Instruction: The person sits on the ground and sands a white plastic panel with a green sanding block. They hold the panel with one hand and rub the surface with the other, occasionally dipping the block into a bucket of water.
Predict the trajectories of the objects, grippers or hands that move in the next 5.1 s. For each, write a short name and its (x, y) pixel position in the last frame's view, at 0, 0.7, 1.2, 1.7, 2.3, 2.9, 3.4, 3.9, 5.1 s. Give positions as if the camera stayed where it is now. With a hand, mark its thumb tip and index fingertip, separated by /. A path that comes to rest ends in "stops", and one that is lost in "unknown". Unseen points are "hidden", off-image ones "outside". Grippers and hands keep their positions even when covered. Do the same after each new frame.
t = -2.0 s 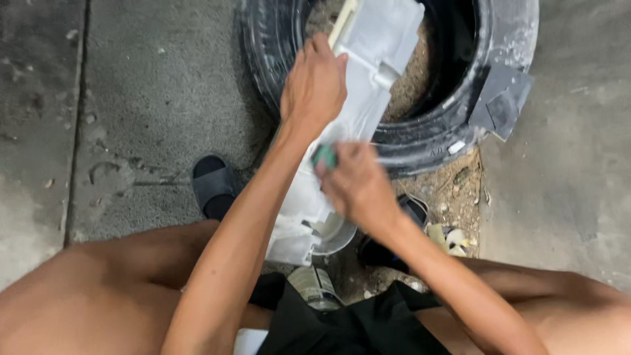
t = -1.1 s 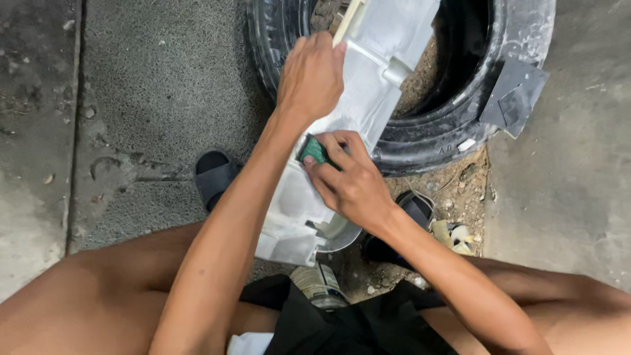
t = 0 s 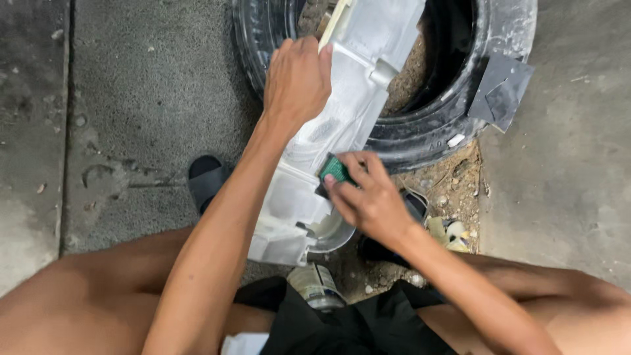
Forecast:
white plastic panel: (323, 122) (328, 124) (327, 124) (332, 126) (337, 117) (337, 120) (336, 125) (329, 118) (320, 137)
green sanding block: (334, 174) (338, 179) (362, 151) (384, 131) (399, 113) (373, 152) (398, 120) (394, 122) (384, 168)
left hand: (330, 48)/(318, 56) (333, 48)/(321, 59) (334, 46)/(318, 53) (338, 48)/(321, 57) (365, 49)/(344, 54) (374, 60)/(347, 61) (372, 61)/(344, 64) (374, 64)/(345, 63) (404, 118)/(371, 102)
right hand: (344, 168)/(347, 171) (352, 182)/(355, 180) (357, 159)/(368, 165) (369, 169)/(372, 164) (381, 139)/(389, 138) (384, 152)/(391, 159) (383, 139)/(390, 134) (380, 138)/(386, 131) (393, 187)/(391, 173)

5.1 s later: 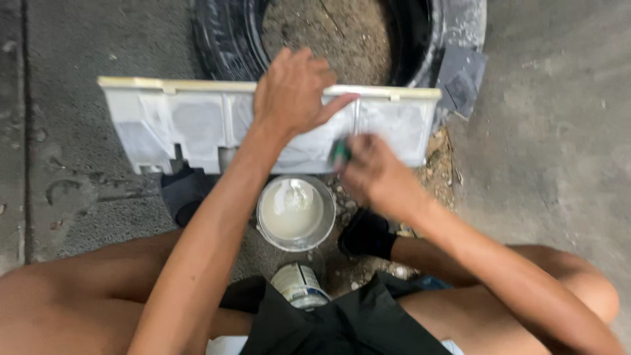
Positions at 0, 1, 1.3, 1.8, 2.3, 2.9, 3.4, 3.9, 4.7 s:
green sanding block: (341, 152) (349, 137) (350, 122) (340, 140) (342, 147) (340, 159) (335, 164) (307, 168) (241, 161)
left hand: (357, 102)/(326, 89) (356, 91)/(326, 84) (352, 94)/(318, 88) (352, 90)/(319, 84) (354, 87)/(320, 80) (350, 92)/(320, 83) (352, 89)/(319, 80) (353, 90)/(320, 80) (323, 96)/(279, 62)
right hand: (352, 170)/(348, 155) (346, 160)/(350, 151) (342, 153)/(346, 148) (344, 156)/(348, 151) (341, 167)/(340, 160) (330, 173)/(337, 174) (320, 181)/(324, 180) (300, 183)/(305, 186) (244, 180)/(245, 176)

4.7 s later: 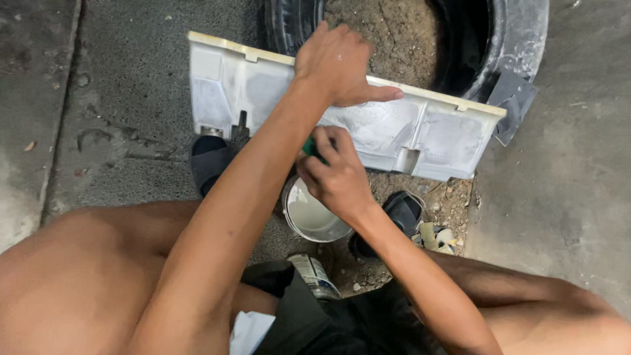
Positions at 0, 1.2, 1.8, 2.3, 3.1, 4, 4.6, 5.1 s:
white plastic panel: (340, 115) (340, 107) (338, 107) (334, 104) (341, 123) (349, 125) (400, 135) (392, 120)
green sanding block: (312, 146) (343, 158) (316, 135) (389, 155) (492, 163) (500, 165) (496, 179) (506, 172)
left hand: (399, 98)/(357, 56) (399, 97)/(353, 64) (393, 94)/(349, 65) (398, 95)/(349, 66) (406, 106)/(355, 79) (402, 108)/(355, 89) (502, 135)/(481, 118) (507, 115)/(486, 102)
right hand: (308, 165)/(314, 161) (334, 169)/(341, 172) (305, 153)/(313, 154) (369, 168)/(374, 166) (478, 168)/(521, 142) (498, 166)/(514, 154) (505, 173)/(490, 168) (501, 163)/(519, 155)

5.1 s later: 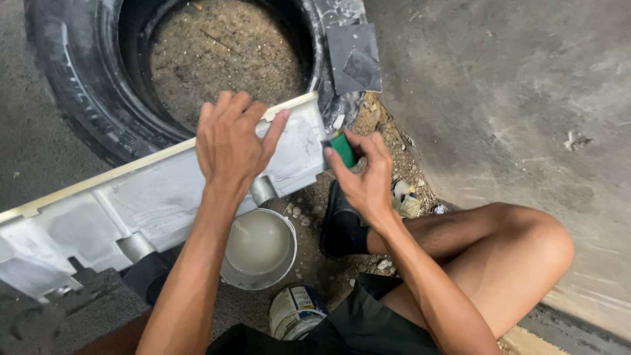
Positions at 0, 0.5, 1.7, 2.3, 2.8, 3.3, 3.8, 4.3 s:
white plastic panel: (173, 195) (165, 199) (159, 200) stops
green sanding block: (340, 151) (326, 128) (326, 119) (329, 114) (334, 136) (323, 109) (334, 135) (340, 153)
right hand: (328, 147)/(342, 128) (317, 135)/(335, 116) (317, 130)/(336, 113) (323, 125)/(340, 109) (317, 125)/(334, 107) (315, 119)/(334, 100) (317, 128)/(335, 110) (325, 148)/(342, 130)

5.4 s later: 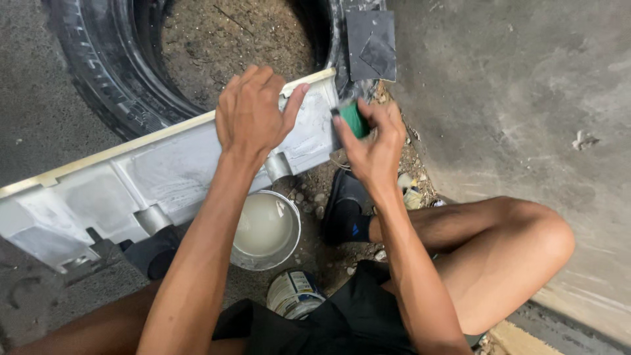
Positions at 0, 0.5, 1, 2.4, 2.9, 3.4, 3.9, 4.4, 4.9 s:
green sanding block: (351, 118) (377, 93) (369, 133) (350, 132) (353, 114) (345, 83) (347, 80) stops
right hand: (341, 125)/(360, 110) (377, 86)/(383, 73) (389, 121)/(371, 119) (347, 135)/(356, 133) (340, 112)/(348, 102) (341, 104)/(349, 99) (339, 95)/(343, 97) (338, 90)/(340, 94) (337, 88)/(341, 91)

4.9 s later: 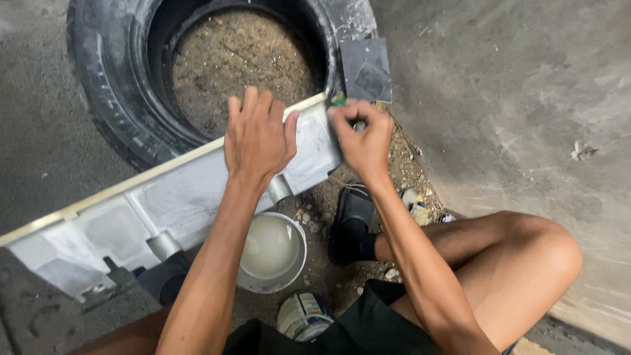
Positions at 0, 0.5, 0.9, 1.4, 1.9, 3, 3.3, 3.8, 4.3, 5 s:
white plastic panel: (187, 193) (190, 193) (188, 193) (181, 196) (189, 197) (183, 197) (180, 197) (174, 204) (177, 203) (168, 221)
green sanding block: (338, 104) (336, 109) (339, 125) (323, 113) (334, 112) (278, 138) (266, 137) (257, 142) (239, 194) (192, 184)
left hand: (299, 114)/(281, 113) (299, 114)/(281, 116) (298, 114)/(283, 112) (283, 115)/(280, 116) (277, 104)/(283, 116) (229, 124)/(219, 143) (228, 131)/(212, 141) (221, 130)/(208, 146) (220, 125)/(211, 137) (156, 116)/(189, 129)
right hand: (331, 113)/(335, 116) (327, 113)/(335, 110) (327, 134)/(333, 133) (309, 132)/(312, 128) (311, 133)/(314, 132) (267, 143)/(271, 138) (256, 151)/(260, 146) (255, 168)/(260, 164) (240, 202)/(241, 196) (198, 198)/(197, 193)

